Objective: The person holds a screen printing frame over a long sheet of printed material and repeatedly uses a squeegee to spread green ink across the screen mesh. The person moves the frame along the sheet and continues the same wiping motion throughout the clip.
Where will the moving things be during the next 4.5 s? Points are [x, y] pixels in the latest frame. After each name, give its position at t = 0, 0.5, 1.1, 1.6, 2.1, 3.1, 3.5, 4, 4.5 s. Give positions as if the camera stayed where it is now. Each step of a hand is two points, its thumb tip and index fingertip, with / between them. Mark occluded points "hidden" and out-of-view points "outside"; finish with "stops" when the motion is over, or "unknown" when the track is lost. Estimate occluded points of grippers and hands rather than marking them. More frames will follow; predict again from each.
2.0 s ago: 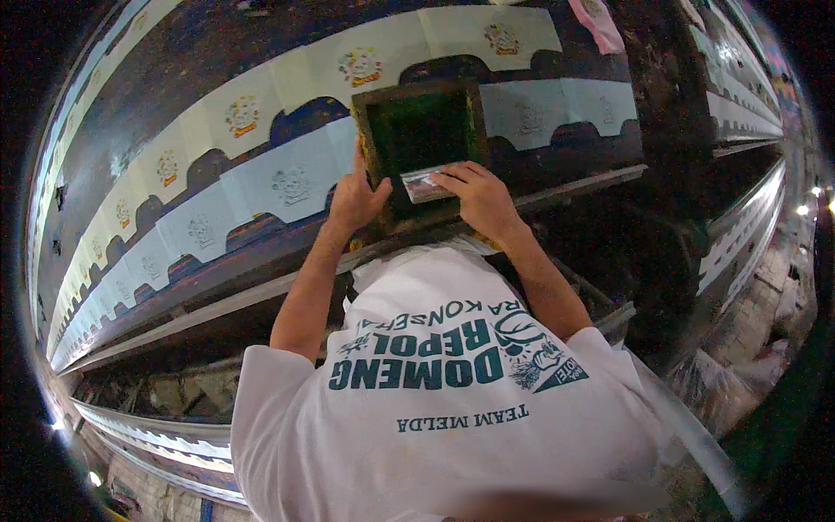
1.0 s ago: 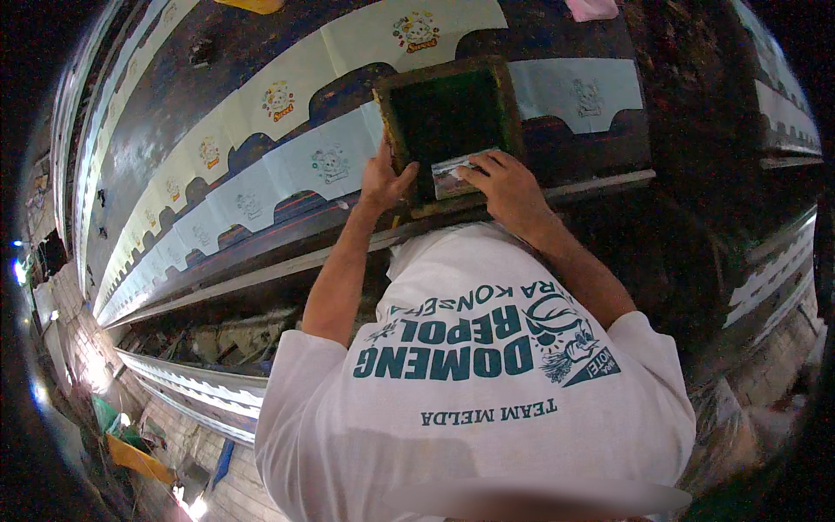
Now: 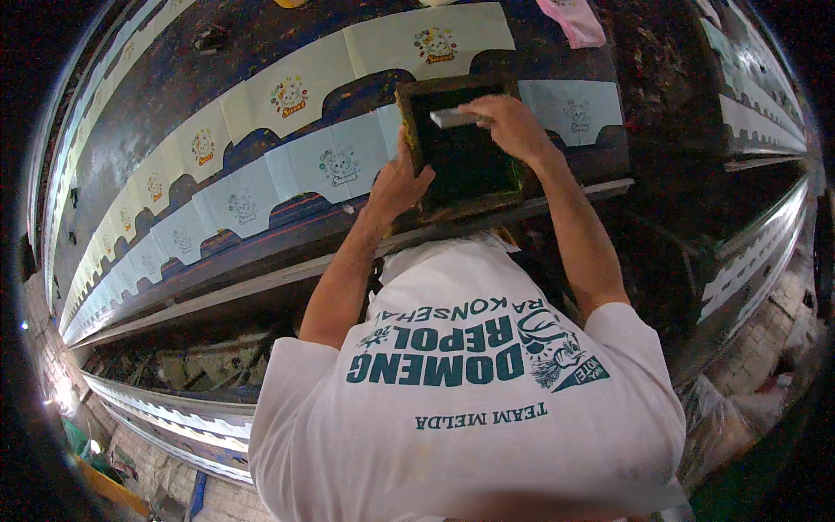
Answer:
wooden screen printing frame: [465, 146] [464, 142] [526, 122] [559, 122] [550, 125] [557, 126] [558, 125] [503, 152] [411, 318]
small metallic squeegee: [461, 117] [471, 177] [537, 163] [575, 156] [576, 137] [561, 102] [577, 153] [535, 201] [455, 355]
left hand: [429, 171]/[396, 128] [431, 171]/[397, 127] [484, 158]/[456, 108] [525, 150]/[495, 110] [525, 150]/[494, 113] [529, 146]/[502, 102] [530, 145]/[504, 100] [475, 210]/[434, 177] [422, 353]/[383, 357]
right hand: [490, 121]/[463, 109] [502, 190]/[472, 171] [564, 178]/[542, 156] [592, 170]/[576, 152] [593, 145]/[577, 130] [578, 114]/[564, 96] [594, 163]/[581, 142] [553, 199]/[535, 184] [464, 344]/[456, 341]

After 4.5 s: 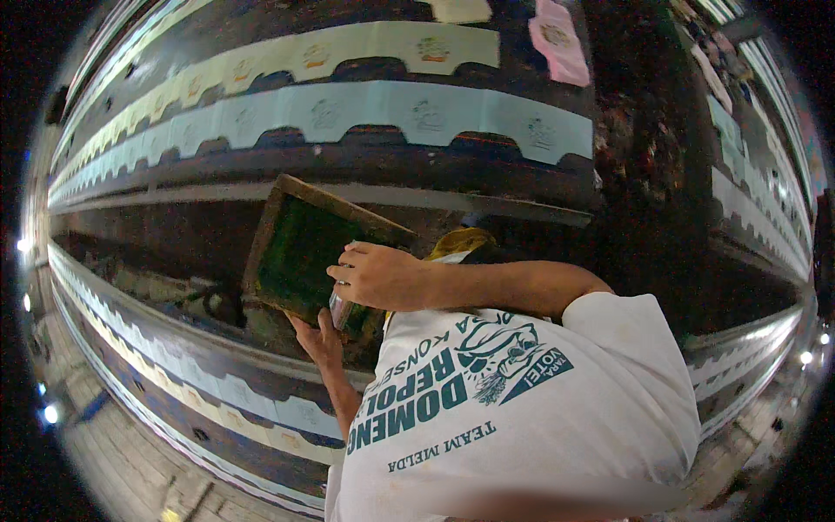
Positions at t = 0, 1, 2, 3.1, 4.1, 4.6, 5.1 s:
wooden screen printing frame: [322, 257] [303, 382] [475, 421] [452, 409] [450, 395] [446, 396] [443, 392]
small metallic squeegee: [342, 300] [314, 376] [476, 405] [460, 399] [459, 395] [454, 423] [453, 407]
left hand: [322, 310]/[286, 297] [338, 387]/[341, 400] [505, 396]/[515, 416] [476, 398]/[482, 399] [477, 389]/[481, 404] [476, 397]/[480, 406] [479, 396]/[481, 395]
right hand: [354, 292]/[348, 287] [299, 350]/[302, 376] [461, 393]/[471, 413] [446, 387]/[457, 404] [443, 386]/[454, 399] [439, 418]/[452, 426] [435, 402]/[451, 411]

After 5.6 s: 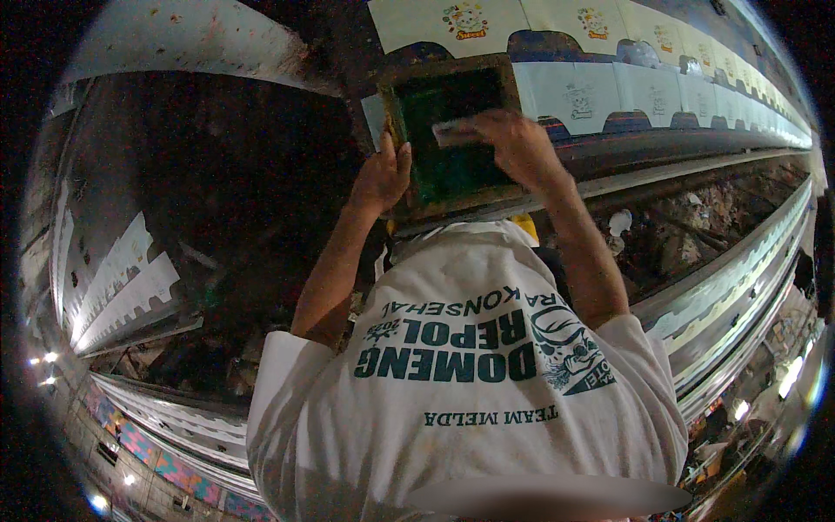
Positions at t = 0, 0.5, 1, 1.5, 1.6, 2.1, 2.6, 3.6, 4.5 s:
wooden screen printing frame: [457, 134] [446, 125] [537, 110] [537, 105] [536, 104] [534, 111] [557, 111] [546, 102] [629, 102]
small metallic squeegee: [462, 130] [461, 170] [553, 151] [569, 142] [564, 138] [551, 77] [566, 115] [570, 139] [649, 134]
left hand: [408, 152]/[384, 130] [402, 152]/[367, 121] [491, 133]/[459, 98] [516, 127]/[487, 98] [515, 126]/[484, 97] [509, 126]/[473, 103] [529, 127]/[494, 105] [519, 115]/[486, 82] [597, 108]/[566, 79]
right hand: [496, 141]/[466, 123] [485, 187]/[463, 166] [566, 171]/[556, 147] [586, 166]/[575, 139] [582, 167]/[571, 140] [574, 93]/[558, 77] [584, 123]/[570, 106] [591, 156]/[578, 134] [656, 148]/[652, 130]

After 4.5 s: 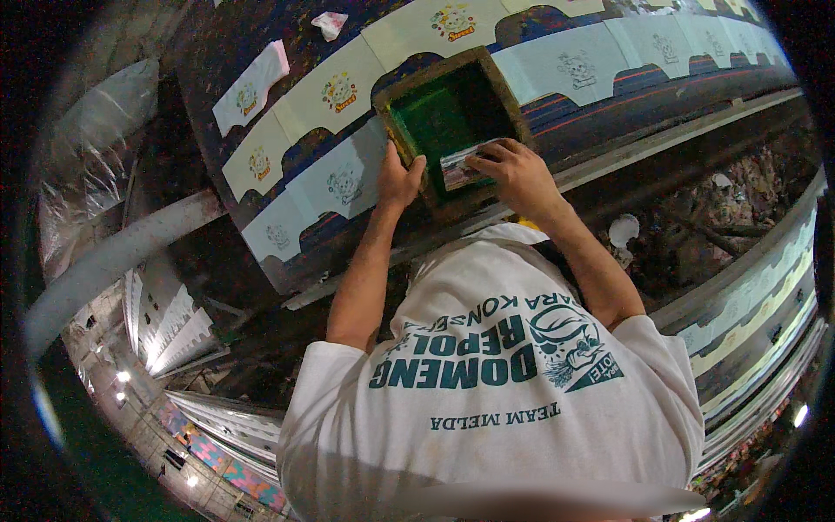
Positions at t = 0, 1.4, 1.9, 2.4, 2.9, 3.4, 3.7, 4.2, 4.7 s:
wooden screen printing frame: [453, 130] [461, 125] [468, 130] [459, 125] [559, 83] [560, 79] [555, 85] [560, 85] [563, 88]
small metallic squeegee: [468, 166] [469, 162] [452, 110] [470, 160] [579, 118] [584, 116] [559, 67] [583, 111] [561, 63]
left hand: [423, 155]/[392, 136] [429, 150]/[400, 130] [439, 153]/[406, 129] [431, 152]/[404, 131] [524, 109]/[490, 86] [524, 106]/[501, 87] [530, 102]/[505, 86] [537, 101]/[501, 87] [534, 115]/[517, 87]
right hand: [492, 177]/[471, 159] [492, 163]/[470, 151] [474, 117]/[455, 104] [505, 172]/[477, 152] [601, 134]/[581, 111] [603, 130]/[587, 112] [587, 77]/[567, 66] [608, 120]/[588, 102] [584, 73]/[566, 59]

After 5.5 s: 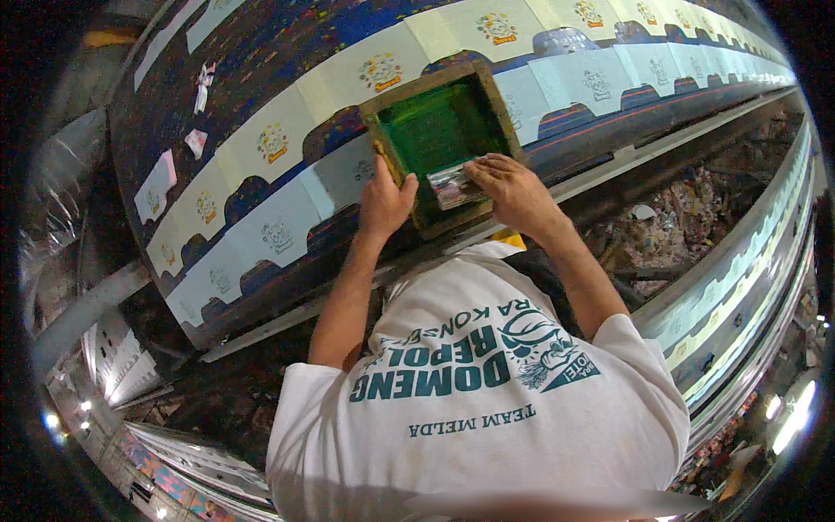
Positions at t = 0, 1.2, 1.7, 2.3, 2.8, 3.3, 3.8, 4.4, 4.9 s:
wooden screen printing frame: [441, 144] [486, 129] [488, 128] [493, 126] [540, 101] [583, 93] [567, 99] stops
small metallic squeegee: [458, 183] [477, 96] [506, 154] [510, 156] [555, 136] [605, 122] [580, 84] [588, 113] [595, 115]
left hand: [413, 175]/[380, 154] [466, 150]/[434, 132] [462, 150]/[433, 131] [467, 149]/[433, 130] [507, 129]/[474, 104] [555, 114]/[532, 94] [551, 115]/[528, 98] [555, 114]/[523, 99] [554, 114]/[522, 92]
right hand: [492, 201]/[465, 167] [505, 105]/[485, 97] [532, 153]/[510, 145] [538, 166]/[513, 147] [583, 150]/[561, 128] [619, 136]/[608, 117] [601, 94]/[585, 84] [608, 115]/[592, 106] [616, 125]/[598, 108]

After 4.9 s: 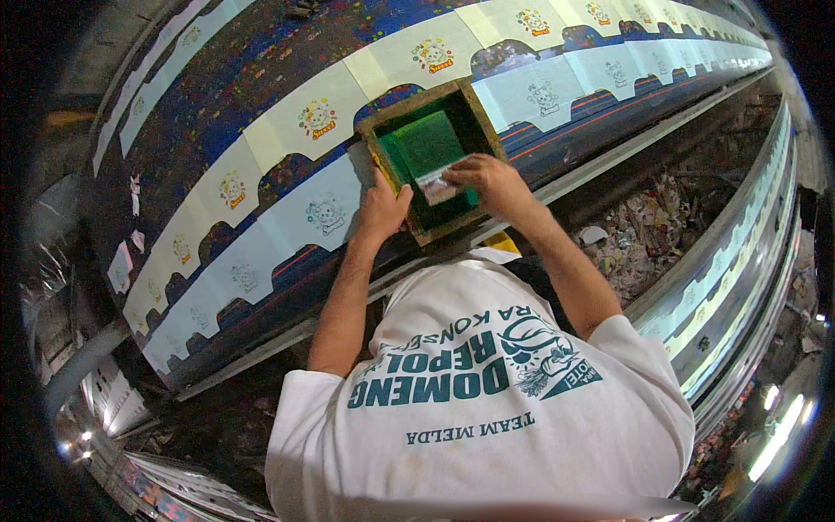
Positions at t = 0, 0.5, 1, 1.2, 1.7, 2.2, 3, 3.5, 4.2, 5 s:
wooden screen printing frame: [432, 157] [473, 133] [533, 109] [520, 114] [516, 116] [526, 112] [528, 113] [594, 85] [590, 87] [597, 88]
small metallic squeegee: [444, 181] [492, 168] [554, 139] [555, 138] [528, 105] [553, 143] [552, 141] [616, 114] [628, 112] [621, 109]
left hand: [406, 185]/[374, 166] [442, 167]/[411, 147] [502, 135]/[480, 116] [500, 137]/[479, 119] [498, 138]/[467, 118] [507, 134]/[476, 120] [508, 133]/[467, 114] [572, 110]/[535, 87] [581, 104]/[559, 80] [588, 103]/[556, 81]
right hand: [474, 186]/[446, 173] [520, 180]/[495, 161] [572, 151]/[557, 134] [569, 149]/[557, 136] [551, 109]/[532, 102] [570, 140]/[554, 134] [577, 151]/[555, 133] [631, 125]/[619, 110] [638, 119]/[627, 111] [632, 111]/[620, 101]

